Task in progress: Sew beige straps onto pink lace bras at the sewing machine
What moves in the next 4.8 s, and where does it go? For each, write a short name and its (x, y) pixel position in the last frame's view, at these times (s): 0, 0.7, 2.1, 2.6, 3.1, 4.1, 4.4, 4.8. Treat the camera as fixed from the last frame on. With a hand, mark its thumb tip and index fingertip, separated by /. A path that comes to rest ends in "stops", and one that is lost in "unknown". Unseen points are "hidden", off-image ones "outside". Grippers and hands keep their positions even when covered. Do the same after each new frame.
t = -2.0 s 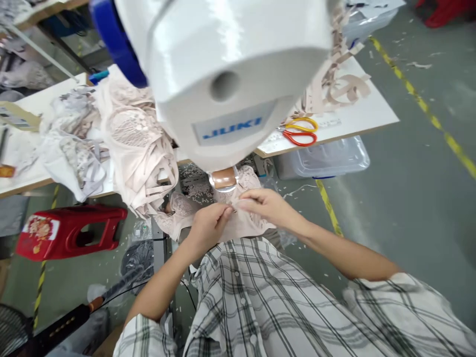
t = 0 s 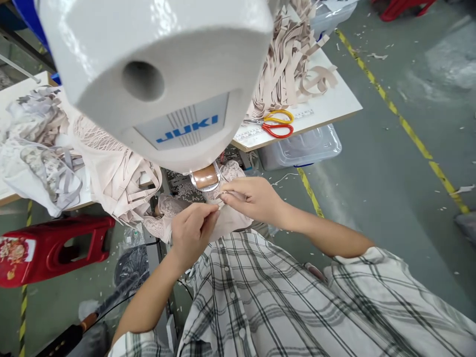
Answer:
pink lace bra: (227, 213) (227, 215) (211, 195) (229, 189) (233, 185) (230, 186) (225, 187) (227, 199)
beige strap: (219, 200) (220, 198) (214, 177) hidden hidden hidden hidden (215, 178)
left hand: (214, 211)/(217, 209) (216, 204)/(219, 199) (187, 187)/(205, 180) (204, 187)/(209, 175) (203, 183)/(208, 174) (197, 190)/(204, 175) (197, 189)/(198, 183) (208, 203)/(211, 201)
right hand: (222, 196)/(221, 200) (225, 206)/(220, 208) (217, 182)/(212, 169) (218, 167)/(205, 160) (214, 161)/(199, 155) (213, 162)/(200, 151) (211, 164)/(200, 150) (221, 198)/(226, 202)

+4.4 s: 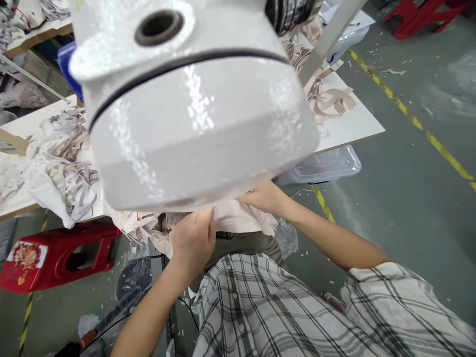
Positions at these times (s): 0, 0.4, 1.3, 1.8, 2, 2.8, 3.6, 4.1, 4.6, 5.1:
pink lace bra: (239, 216) (241, 229) (222, 239) (228, 241) (237, 232) (233, 237) (226, 238) (223, 236) (227, 237) (236, 235)
red and yellow scissors: (293, 148) (293, 148) (293, 148) (293, 148) (293, 148) (291, 213) (248, 246) (235, 242) (262, 237) (293, 142)
beige strap: hidden (229, 205) (204, 226) (208, 230) (209, 232) (210, 238) (208, 228) (207, 230) (205, 234) (223, 222)
left hand: (209, 216)/(211, 208) (221, 233)/(224, 228) (196, 229)/(201, 231) (204, 232)/(211, 232) (210, 226)/(213, 237) (208, 226)/(215, 228) (205, 226)/(208, 236) (205, 227)/(209, 233) (195, 224)/(198, 221) (201, 223)/(201, 224)
right hand: (225, 192)/(214, 177) (236, 229)/(240, 232) (202, 235)/(201, 235) (211, 231)/(207, 223) (217, 233)/(213, 232) (290, 218)/(284, 202) (250, 253)/(242, 235) (238, 247)/(230, 231) (265, 239)/(257, 227) (290, 148)/(287, 139)

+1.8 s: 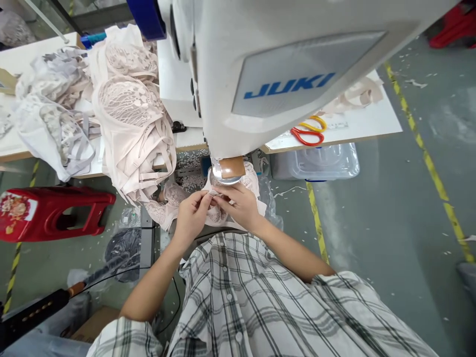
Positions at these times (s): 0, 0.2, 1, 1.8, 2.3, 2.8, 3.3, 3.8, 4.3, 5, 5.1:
pink lace bra: (232, 206) (242, 199) (240, 201) (233, 200) (229, 199) (233, 202) (240, 202) (261, 202) (255, 179) stops
red and yellow scissors: (305, 131) (305, 131) (296, 190) (251, 213) (238, 208) (264, 209) (312, 121) (317, 126) stops
beige strap: (213, 194) (214, 195) (216, 199) (216, 189) (213, 192) (210, 197) (233, 184) (263, 168) hidden hidden hidden
left hand: (210, 194)/(215, 197) (217, 189)/(217, 201) (216, 187)/(222, 192) (214, 185)/(214, 197) (213, 188)/(215, 195) (203, 185)/(204, 184) (208, 185)/(206, 188) (254, 183)/(246, 203) (230, 175)/(231, 165) (230, 171)/(229, 164) (230, 170)/(230, 161)
right hand: (216, 195)/(212, 189) (222, 199)/(216, 198) (295, 194)/(293, 178) (250, 221)/(246, 202) (240, 214)/(235, 198) (267, 210)/(260, 199) (312, 124)/(310, 115) (266, 170)/(253, 174) (240, 137)/(240, 136) unknown

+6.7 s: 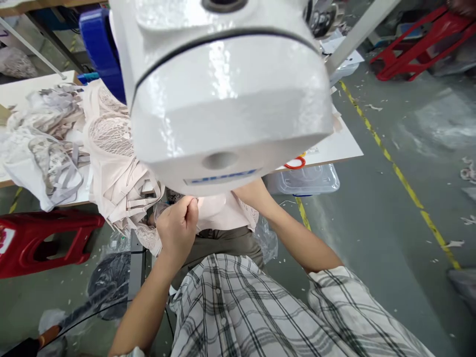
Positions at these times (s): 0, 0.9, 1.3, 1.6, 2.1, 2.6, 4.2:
pink lace bra: (223, 211) (228, 227) (231, 232) (234, 229) (234, 232) (254, 254) hidden
beige strap: hidden (255, 233) (266, 263) (257, 238) (269, 233) (280, 229) hidden
left hand: (192, 201)/(195, 204) (220, 241)/(216, 224) (211, 241)/(213, 240) (221, 257)/(218, 263) (197, 230)/(190, 234) (251, 239)/(248, 236) unknown
right hand: (220, 175)/(217, 174) (231, 252)/(231, 251) (229, 269)/(227, 269) (244, 248)/(238, 247) (276, 228)/(275, 232) (264, 134)/(264, 132) (280, 79)/(279, 99)

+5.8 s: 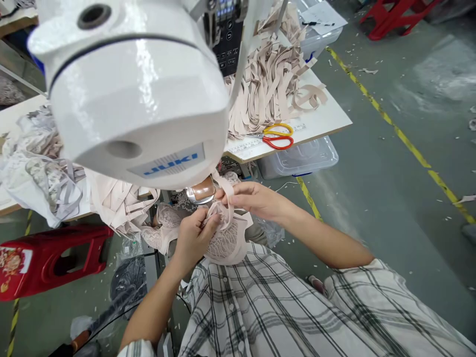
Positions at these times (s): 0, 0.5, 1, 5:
pink lace bra: (225, 236) (224, 232) (222, 228) (214, 208)
beige strap: (227, 195) (236, 209) (228, 182) hidden
right hand: (228, 201)/(220, 200) (230, 208)/(223, 205) (226, 169)/(221, 174) (196, 162)/(193, 160)

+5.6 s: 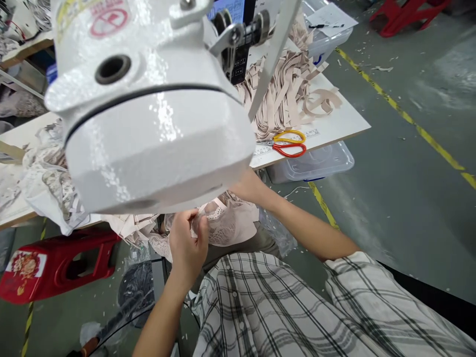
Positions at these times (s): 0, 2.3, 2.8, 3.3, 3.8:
pink lace bra: (229, 222) (237, 215) (229, 217) (223, 219) (217, 221)
left hand: (205, 218)/(199, 210) (223, 219)/(218, 199) (199, 210)/(194, 199) unknown
right hand: (214, 177)/(216, 180) (214, 170)/(210, 167) (222, 179)/(222, 176) (220, 194)/(224, 187) (217, 212)/(225, 195)

